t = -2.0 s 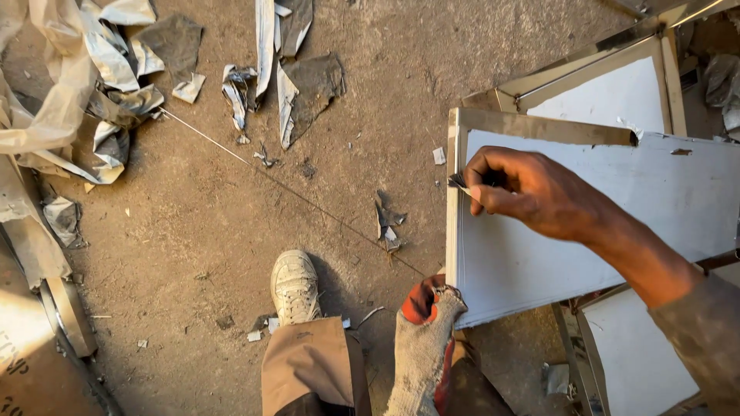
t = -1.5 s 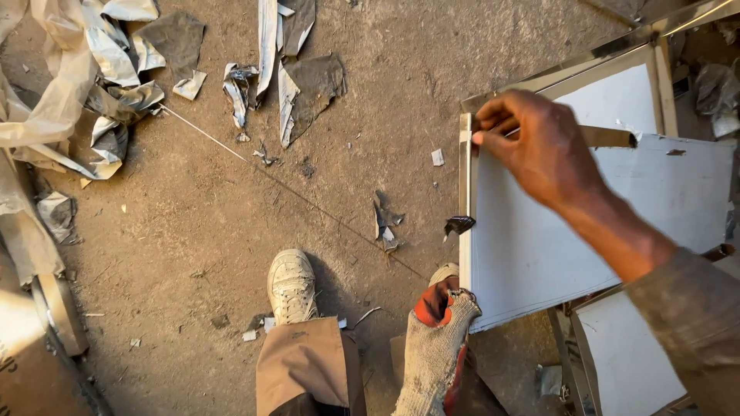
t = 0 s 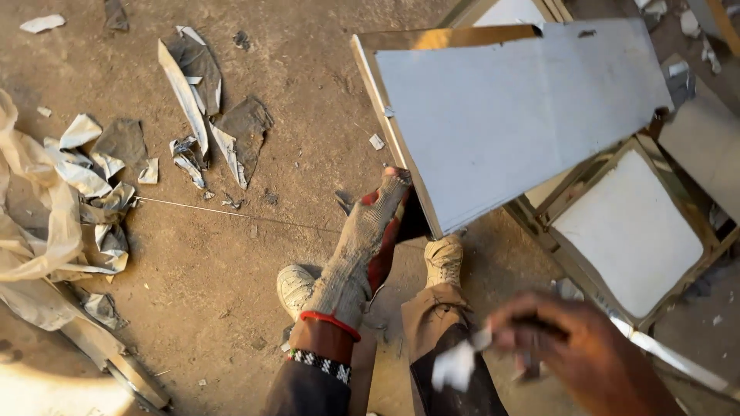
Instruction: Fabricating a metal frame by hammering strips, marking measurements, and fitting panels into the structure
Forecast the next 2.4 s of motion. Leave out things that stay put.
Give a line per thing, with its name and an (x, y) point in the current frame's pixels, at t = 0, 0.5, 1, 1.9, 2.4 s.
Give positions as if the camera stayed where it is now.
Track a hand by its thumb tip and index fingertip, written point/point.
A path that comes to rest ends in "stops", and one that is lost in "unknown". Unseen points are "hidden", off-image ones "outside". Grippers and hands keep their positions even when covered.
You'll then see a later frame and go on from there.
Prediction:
long steel panel with white film: (515, 116) (575, 115) (683, 95) outside outside
long black and white film strip: hidden (486, 244) (621, 250) outside outside
left hand: (386, 196)/(406, 180) (476, 179)/(469, 199) (593, 185)/(557, 170) outside/(712, 126) outside
right hand: (506, 335)/(494, 331) (488, 259)/(490, 249) (639, 260)/(628, 243) outside outside

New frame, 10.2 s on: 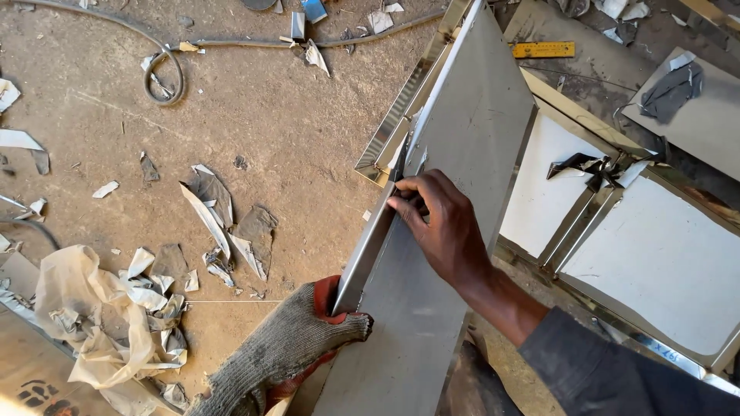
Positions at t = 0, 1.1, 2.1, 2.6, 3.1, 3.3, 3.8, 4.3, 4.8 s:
long steel panel with white film: (416, 266) (420, 259) (387, 243) (390, 254) (394, 264) (383, 267) (395, 259) (437, 236) (470, 229)
long black and white film strip: (400, 165) (404, 158) (543, 65) (579, 79) (461, 224) (456, 224) (486, 188) (509, 146) (528, 111)
left hand: (368, 317)/(361, 304) (368, 318)/(365, 308) (290, 334)/(295, 340) (323, 276)/(313, 286) (327, 273)/(326, 271) (327, 276)/(326, 273) (333, 278)/(330, 271) (356, 261)/(347, 243) (369, 251)/(352, 250)
right hand: (391, 203)/(397, 189) (421, 156)/(422, 145) outside (731, 8)/outside (397, 244)/(402, 244) (391, 250)/(397, 248) (503, 197)/(506, 198) unknown

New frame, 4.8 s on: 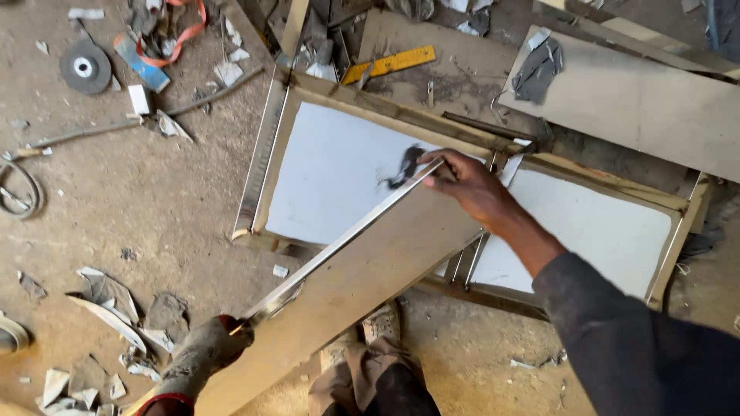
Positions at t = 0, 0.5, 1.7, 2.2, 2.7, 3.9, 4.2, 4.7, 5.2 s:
long steel panel with white film: (335, 289) (368, 257) (380, 262) (378, 263) (387, 254) (389, 249) (381, 248) (375, 253) (361, 248)
curled piece of protective film: hidden hidden (436, 163) (423, 156) (462, 152) (420, 135) stops
narrow strip of protective film: hidden hidden hidden hidden hidden hidden hidden (431, 167) (499, 188)
left hand: (252, 329)/(242, 328) (381, 204)/(382, 188) (387, 208)/(392, 196) (379, 204)/(382, 190) (384, 203)/(384, 190) (386, 201)/(385, 191) (369, 198)/(377, 184) (378, 199)/(379, 187) (361, 191)/(355, 168)
right hand: (424, 181)/(419, 163) (415, 160)/(418, 135) (449, 174)/(448, 178) (444, 156)/(436, 140) (484, 146)/(477, 147) (446, 154)/(435, 134) (505, 152)/(502, 136) (454, 168)/(451, 168) (562, 192)/(564, 190)

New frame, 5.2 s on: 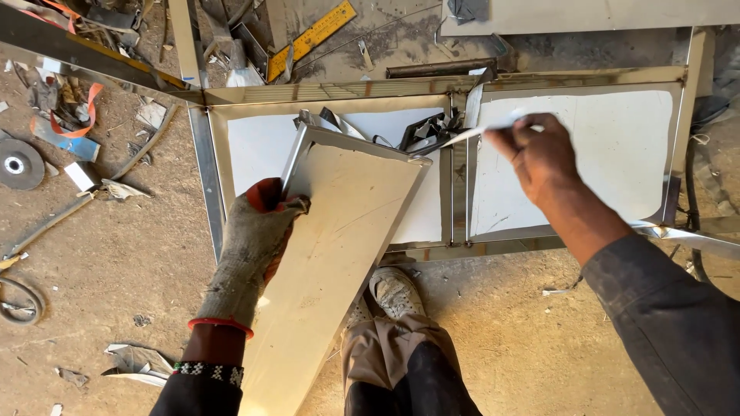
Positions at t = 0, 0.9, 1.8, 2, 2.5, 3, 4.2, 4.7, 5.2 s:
long steel panel with white film: (330, 260) (311, 273) (272, 268) (261, 266) (232, 287) (215, 318) outside outside outside
thin metal welding rod: hidden hidden (323, 366) (323, 366) (323, 366) (323, 366) (323, 366) (323, 366) (338, 390)
long black and white film strip: (434, 127) hidden (419, 143) (405, 252) (413, 270) (421, 286) stops
narrow strip of protective film: (462, 136) (409, 145) hidden hidden hidden hidden hidden hidden hidden
left hand: (305, 203)/(294, 179) (272, 225)/(259, 197) (226, 225)/(216, 205) (211, 227)/(199, 207) (177, 243)/(161, 233) (172, 280)/(156, 275) outside unknown
right hand: (530, 118)/(533, 114) (422, 132)/(424, 134) (414, 165)/(417, 139) (403, 310)/(394, 311) (373, 219)/(361, 213) (381, 239)/(361, 237) (438, 396)/(436, 398) (389, 333)/(381, 326) (429, 369)/(415, 359)

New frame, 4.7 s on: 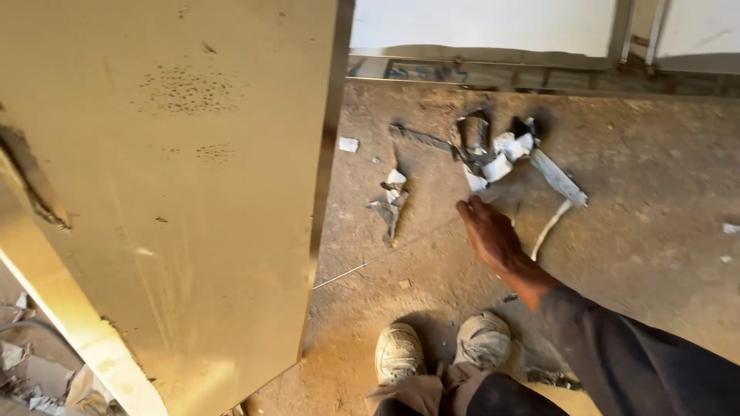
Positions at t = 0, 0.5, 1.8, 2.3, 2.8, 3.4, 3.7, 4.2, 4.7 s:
long steel panel with white film: (213, 115) (122, 109) hidden hidden hidden hidden hidden hidden hidden
thin metal welding rod: (364, 265) (393, 270) hidden hidden hidden hidden hidden hidden hidden
right hand: (471, 225)/(461, 214) (537, 264)/(517, 244) unknown

